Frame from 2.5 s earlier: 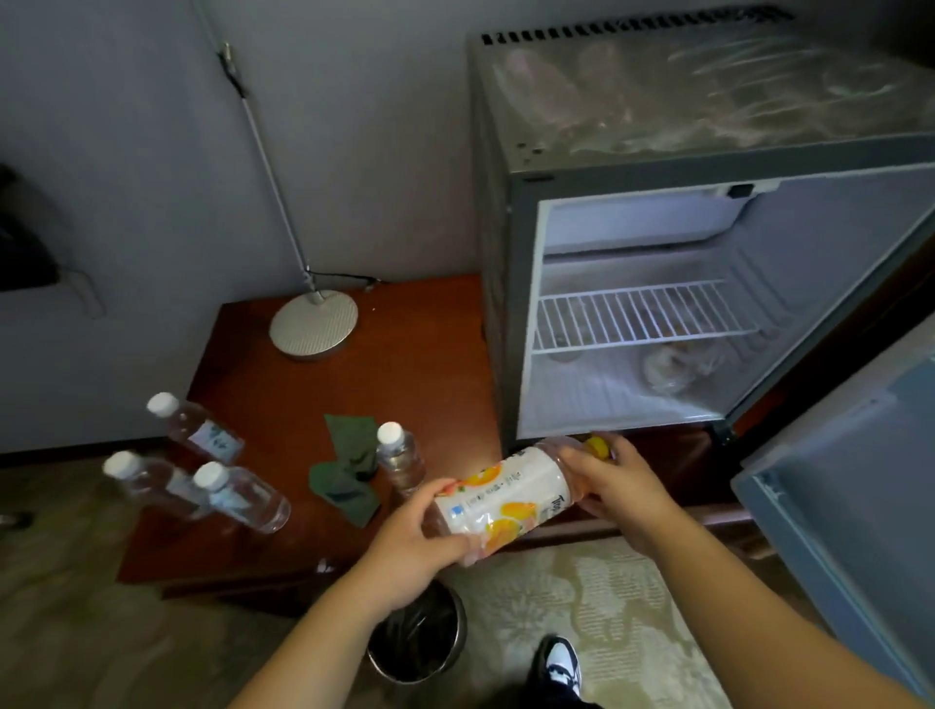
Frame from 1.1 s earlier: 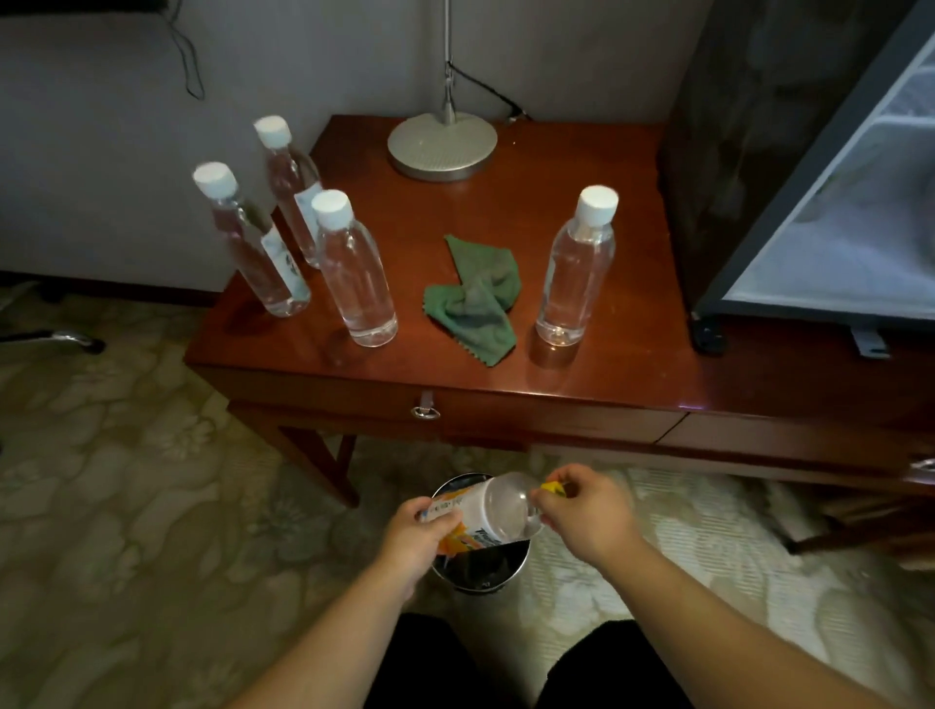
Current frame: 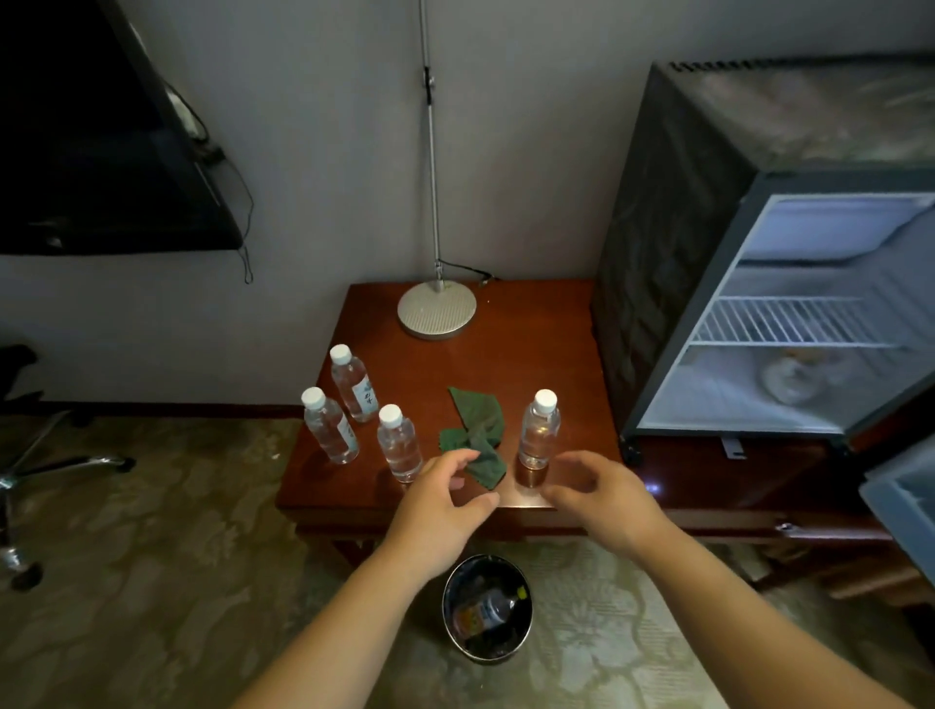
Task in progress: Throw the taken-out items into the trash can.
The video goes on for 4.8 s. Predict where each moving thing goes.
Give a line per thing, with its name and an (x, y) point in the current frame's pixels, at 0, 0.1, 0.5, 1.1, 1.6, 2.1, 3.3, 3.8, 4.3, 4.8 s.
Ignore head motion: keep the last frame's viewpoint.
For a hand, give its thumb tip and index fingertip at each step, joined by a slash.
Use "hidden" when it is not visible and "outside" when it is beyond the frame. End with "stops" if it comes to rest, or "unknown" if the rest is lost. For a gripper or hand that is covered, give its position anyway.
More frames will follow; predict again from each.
clear plastic bag with food scraps: (792, 377) (792, 377) (792, 377) (792, 377) (794, 383) (787, 425) (589, 520) (515, 545) (500, 584) (492, 605)
left hand: (495, 490)/(479, 446) (510, 479)/(495, 435) (655, 444)/(646, 399) (780, 396)/(766, 358) (754, 392)/(735, 359) (792, 427)/(767, 383) (586, 505)/(590, 502) (503, 529)/(504, 524) (493, 576)/(497, 574) (485, 607)/(482, 589)
right hand: (544, 492)/(554, 462) (557, 485)/(568, 455) (711, 453)/(721, 428) (788, 382)/(810, 362) (796, 389)/(805, 370) (846, 406)/(852, 388) (634, 497)/(637, 478) (538, 522)/(543, 503) (526, 572)/(526, 558) (521, 601)/(523, 570)

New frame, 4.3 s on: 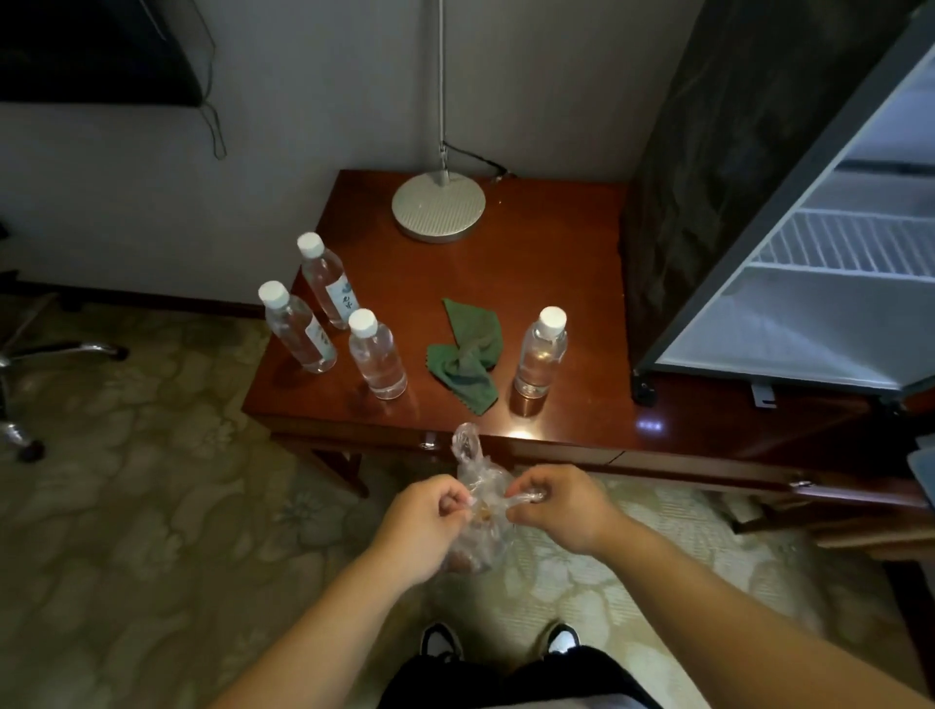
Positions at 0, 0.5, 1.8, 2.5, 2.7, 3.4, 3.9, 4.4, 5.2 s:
clear plastic cup with yellow flower print: (729, 276) (729, 276) (729, 276) (729, 276) (729, 276) (778, 312) (805, 387) (598, 453) (480, 506)
left hand: (469, 511)/(473, 510) (463, 530)/(462, 512) (738, 422)/(743, 367) (791, 349)/(781, 293) (823, 312)/(849, 261) (815, 285)/(813, 243) (809, 385)/(792, 358) (575, 463)/(588, 417) (463, 519)/(465, 489)
right hand: (506, 511)/(508, 495) (501, 528)/(507, 498) (799, 416)/(814, 380) (772, 317)/(789, 298) (745, 297)/(774, 273) (762, 317)/(780, 311) (771, 442)/(802, 389) (574, 509)/(603, 437) (487, 543)/(494, 489)

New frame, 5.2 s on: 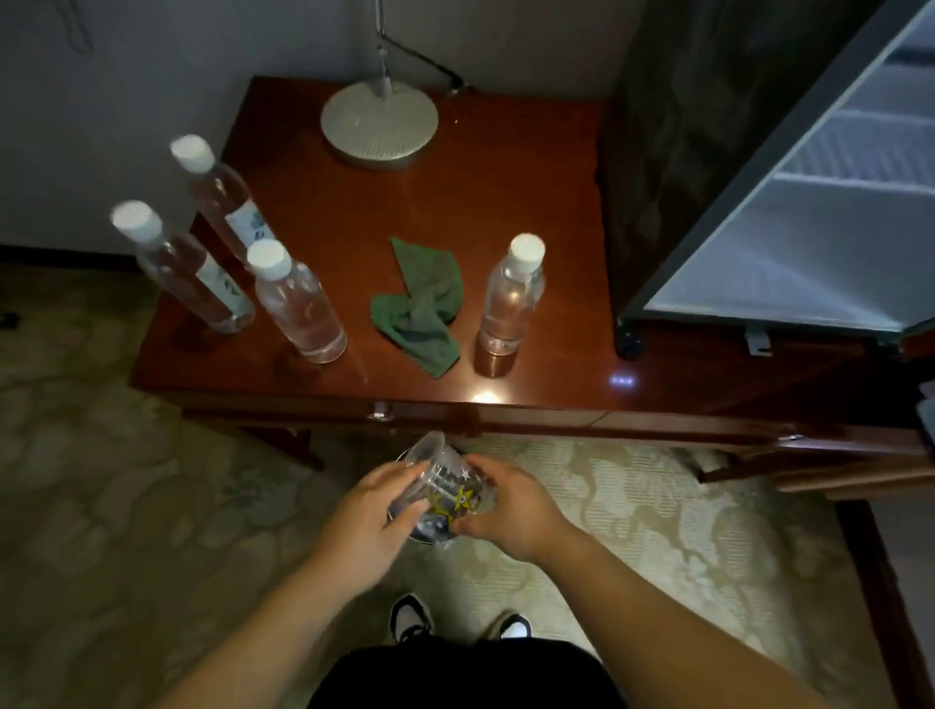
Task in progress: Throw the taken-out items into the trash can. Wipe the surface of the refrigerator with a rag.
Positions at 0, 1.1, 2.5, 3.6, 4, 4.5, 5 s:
clear plastic cup with yellow flower print: (443, 484) (456, 530) hidden hidden hidden hidden hidden
green rag: (421, 306) (421, 306) (421, 306) (581, 140) outside hidden hidden
left hand: (422, 502)/(424, 465) (434, 511)/(422, 446) (419, 301)/(405, 209) outside unknown
right hand: (451, 528)/(459, 462) (484, 518)/(500, 444) (491, 371)/(494, 300) outside unknown

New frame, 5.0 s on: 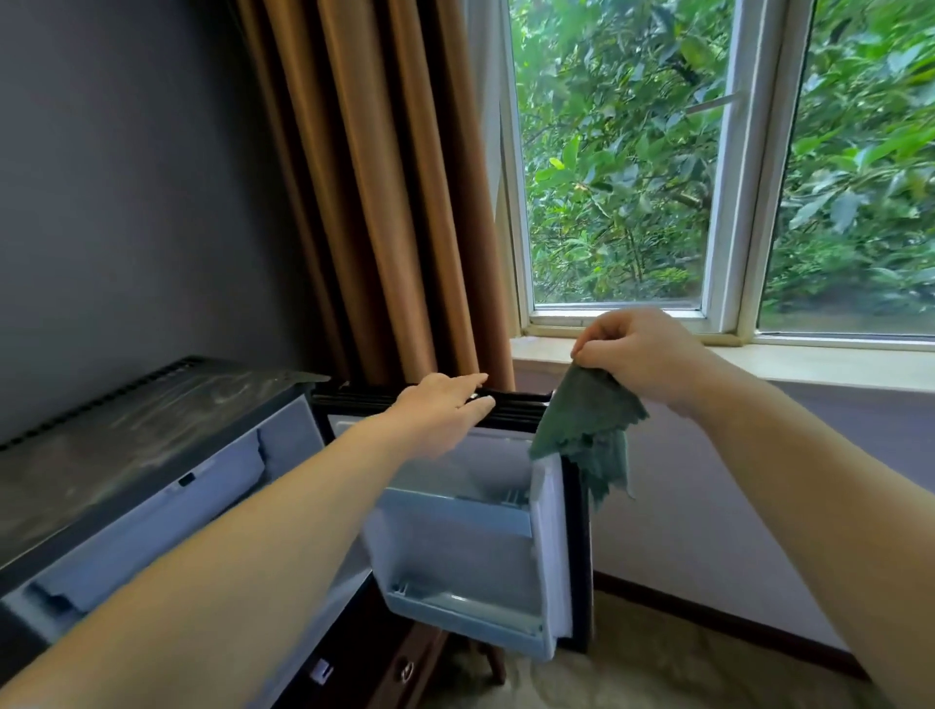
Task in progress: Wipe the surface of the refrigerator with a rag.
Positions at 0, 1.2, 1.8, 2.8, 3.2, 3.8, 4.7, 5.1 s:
green rag: (590, 425) (239, 486) (124, 480) (72, 497) (32, 495) outside outside outside
mini fridge door: (465, 519) (272, 610) (250, 559) stops
left hand: (490, 394)/(485, 370) (97, 534)/(40, 472) outside outside outside outside outside outside
right hand: (576, 351)/(571, 358) (199, 419)/(198, 421) (64, 515)/(26, 497) (25, 530)/outside outside outside outside outside

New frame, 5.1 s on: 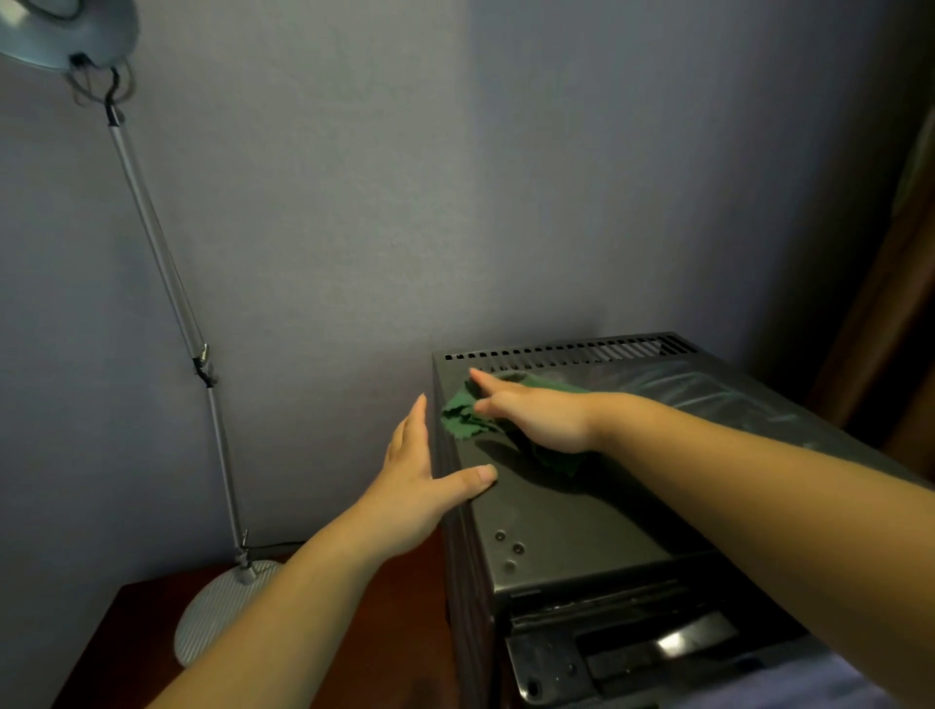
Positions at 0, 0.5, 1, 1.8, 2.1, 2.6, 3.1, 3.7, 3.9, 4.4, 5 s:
green rag: (507, 414) (568, 451) (684, 482) (807, 441) (799, 479) (803, 505) (766, 461) (751, 409) (711, 395) (633, 422) (563, 510)
left hand: (490, 465)/(424, 387) (520, 465)/(472, 359) (602, 482)/(563, 396) (627, 474)/(560, 420) (624, 471)/(559, 420) (590, 462)/(555, 411) (631, 468)/(573, 407) (630, 465)/(570, 409) (629, 462)/(566, 409) (581, 447)/(547, 385) (405, 463)/(390, 404)
right hand: (478, 405)/(468, 366) (524, 440)/(514, 390) (642, 462)/(622, 412) (774, 431)/(743, 391) (776, 470)/(706, 419) (788, 489)/(715, 437) (754, 467)/(675, 407) (742, 401)/(679, 370) (676, 386)/(648, 361) (610, 396)/(572, 371) (539, 491)/(489, 455)

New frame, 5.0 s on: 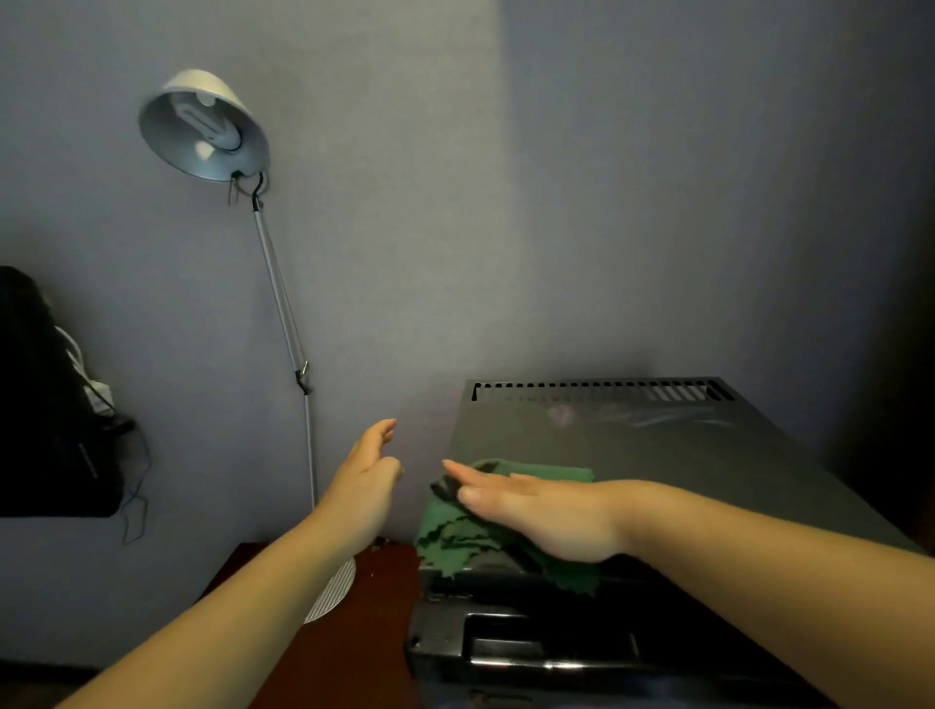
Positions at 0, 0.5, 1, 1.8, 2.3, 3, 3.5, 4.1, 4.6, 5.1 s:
green rag: (500, 519) (549, 447) (567, 441) (684, 409) (725, 418) (796, 507) (682, 510) (548, 514) (484, 480) (483, 434)
left hand: (393, 463)/(395, 416) (484, 444)/(476, 393) (537, 450)/(516, 396) (583, 445)/(547, 405) (585, 449)/(550, 409) (605, 442)/(542, 409) (594, 445)/(540, 410) (464, 453)/(465, 415) (445, 505)/(423, 420) (469, 471)/(434, 404)
right hand: (469, 496)/(452, 465) (521, 413)/(523, 397) (546, 404)/(543, 392) (637, 390)/(637, 375) (687, 408)/(674, 379) (754, 460)/(690, 424) unknown

